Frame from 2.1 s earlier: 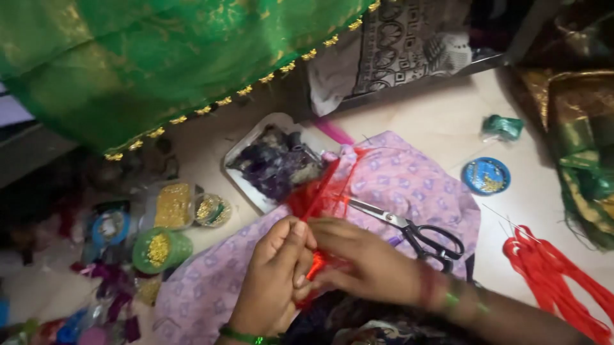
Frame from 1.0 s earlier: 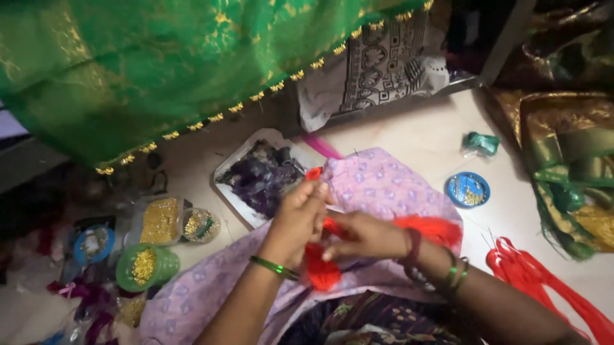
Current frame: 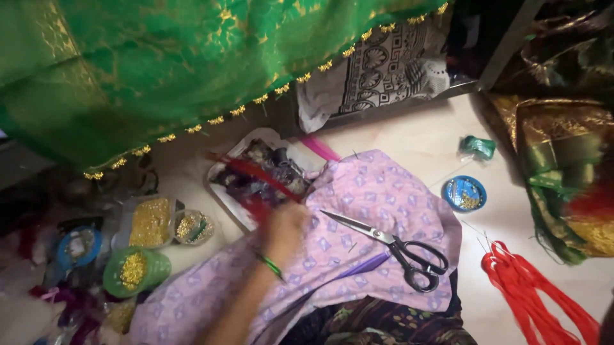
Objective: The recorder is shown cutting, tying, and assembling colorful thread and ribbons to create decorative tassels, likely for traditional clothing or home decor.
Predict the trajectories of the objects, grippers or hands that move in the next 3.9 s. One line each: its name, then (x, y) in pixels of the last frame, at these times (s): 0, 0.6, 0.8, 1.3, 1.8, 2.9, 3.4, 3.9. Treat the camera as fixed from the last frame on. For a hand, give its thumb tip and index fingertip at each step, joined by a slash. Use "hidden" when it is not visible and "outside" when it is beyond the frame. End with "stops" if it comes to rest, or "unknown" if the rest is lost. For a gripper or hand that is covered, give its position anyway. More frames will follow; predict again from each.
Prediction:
thick red thread bundle: (383, 187) (389, 187) (383, 194) (377, 223) (349, 218) (389, 224) hidden hidden
thin red thread strand: (269, 182) (296, 227) (306, 285) (306, 285) (306, 285) (306, 285) (317, 274) (307, 292)
left hand: (291, 215)/(295, 216) (383, 244)/(355, 178) (359, 222)/(356, 223) (347, 222)/(354, 249) (333, 210)/(356, 213) (368, 250)/(364, 251) (313, 244)/(312, 226) (295, 239)/(291, 228)

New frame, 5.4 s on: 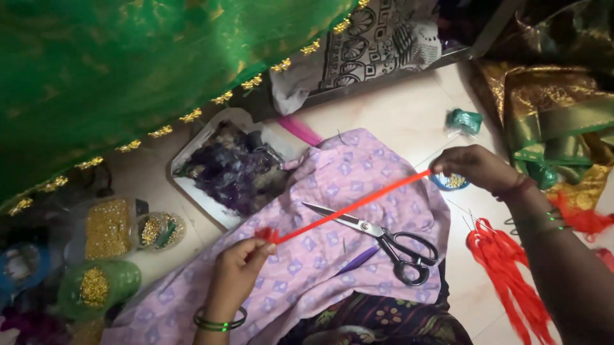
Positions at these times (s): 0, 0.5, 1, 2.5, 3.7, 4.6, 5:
thin red thread strand: (350, 208) (347, 207) (330, 213) (311, 230) (290, 243) (173, 329) (163, 325)
purple comb: (360, 260) (360, 224) (360, 196) (400, 155) (436, 149) (326, 257) (326, 257)
left hand: (271, 248)/(270, 250) (277, 245)/(277, 249) (257, 253)/(261, 255) (241, 287)/(244, 287) (230, 290)/(235, 289) outside/(155, 342) outside
right hand: (438, 170)/(431, 170) (350, 282)/(337, 267) (402, 223)/(396, 204) (408, 202)/(415, 189) (441, 185)/(441, 177) (292, 252)/(292, 259) (301, 233)/(301, 237)

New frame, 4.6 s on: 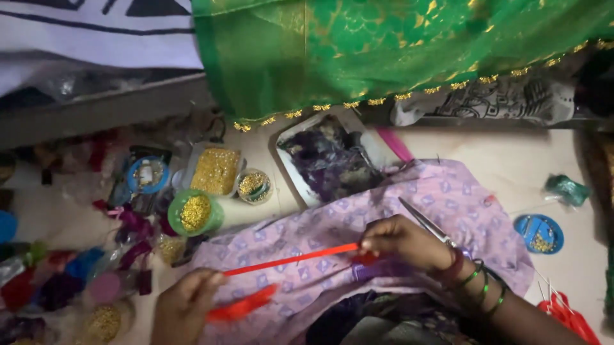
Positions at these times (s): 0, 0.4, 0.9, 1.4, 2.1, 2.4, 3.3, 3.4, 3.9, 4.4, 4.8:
thin red thread strand: (278, 262) (258, 263) (271, 229) (280, 231) (279, 226) (277, 228) (272, 230) (269, 230) (277, 232) (292, 223) (286, 222)
black-handled scissors: (447, 242) (447, 242) (447, 242) (447, 242) (447, 242) (454, 247) (425, 259) (420, 258) (447, 268) (432, 249) (432, 249)
left hand: (218, 279)/(221, 279) (184, 285)/(186, 282) (382, 239)/(372, 226) (366, 223)/(361, 202) (394, 235)/(394, 231) (377, 222)/(373, 219) (350, 194)/(350, 195) (353, 197)/(354, 197) (353, 198)/(349, 197) (366, 197)/(359, 199) (365, 199)/(360, 201)
right hand: (364, 247)/(360, 253) (372, 235)/(369, 239) (383, 234)/(380, 234) (390, 234)/(385, 232) (419, 236)/(414, 233) (454, 282)/(454, 260) (441, 307)/(421, 296) (432, 301)/(418, 293) (459, 302)/(454, 280) (514, 226)/(516, 226) (518, 223)/(521, 220)

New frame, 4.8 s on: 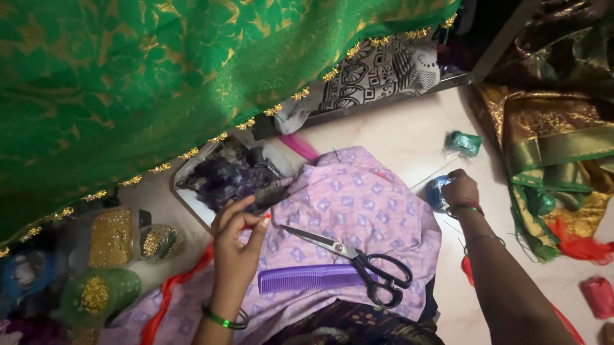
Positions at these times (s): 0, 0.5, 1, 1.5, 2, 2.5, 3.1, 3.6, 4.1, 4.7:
thin red thread strand: (175, 281) (167, 290) (208, 335) outside outside outside outside outside (303, 268) (261, 279)
sewing needle: hidden hidden (340, 153) (296, 258) (287, 255) (288, 254) (288, 264) (329, 226) (368, 190) (309, 278)
left hand: (264, 223)/(258, 227) (288, 261)/(293, 255) unknown
right hand: (447, 181)/(450, 176) (438, 150)/(442, 142) (341, 174)/(339, 150) (311, 263)/(302, 254) (293, 266)/(291, 256) (294, 269)/(292, 260) (294, 266)/(290, 261) (300, 266)/(292, 259) (372, 189)/(372, 186) (309, 262)/(308, 262)

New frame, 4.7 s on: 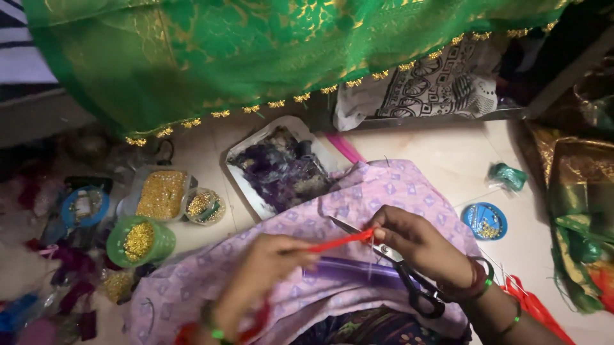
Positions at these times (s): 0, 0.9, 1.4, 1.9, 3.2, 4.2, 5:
thin red thread strand: (321, 247) (305, 210) (299, 227) (335, 200) (315, 233) outside hidden
plastic packet of green thread: (507, 177) (507, 177) (507, 177) (507, 177) (507, 177) (507, 177) (509, 156)
left hand: (310, 256)/(314, 254) (317, 232)/(318, 229) (281, 200)/(285, 197) (284, 218)/(286, 215) (281, 215)/(286, 226) (311, 221)/(305, 226) (301, 235)/(295, 234)
right hand: (374, 236)/(371, 237) (331, 233)/(332, 227) (318, 266)/(311, 261) (398, 186)/(393, 179) (362, 250)/(354, 250) outside (493, 176)/(496, 175)

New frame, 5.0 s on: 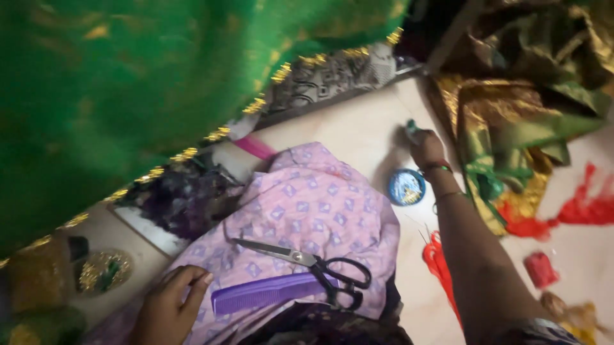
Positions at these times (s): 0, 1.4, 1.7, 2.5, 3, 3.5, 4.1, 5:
plastic packet of green thread: (413, 131) outside outside outside outside outside outside outside
left hand: (210, 279)/(206, 276) (246, 290)/(236, 277) (215, 283)/(219, 272) (225, 294)/(209, 282) (214, 286)/(218, 284) (208, 292)/(207, 281) (252, 305)/(251, 289) (203, 281)/(187, 256)
right hand: (412, 139)/(414, 136) (263, 247)/(259, 244) (248, 254)/(242, 251) (236, 288)/(236, 284) (225, 296)/(219, 294) (227, 295)/(208, 288) (264, 169)/(259, 154) (245, 237)/(250, 223)

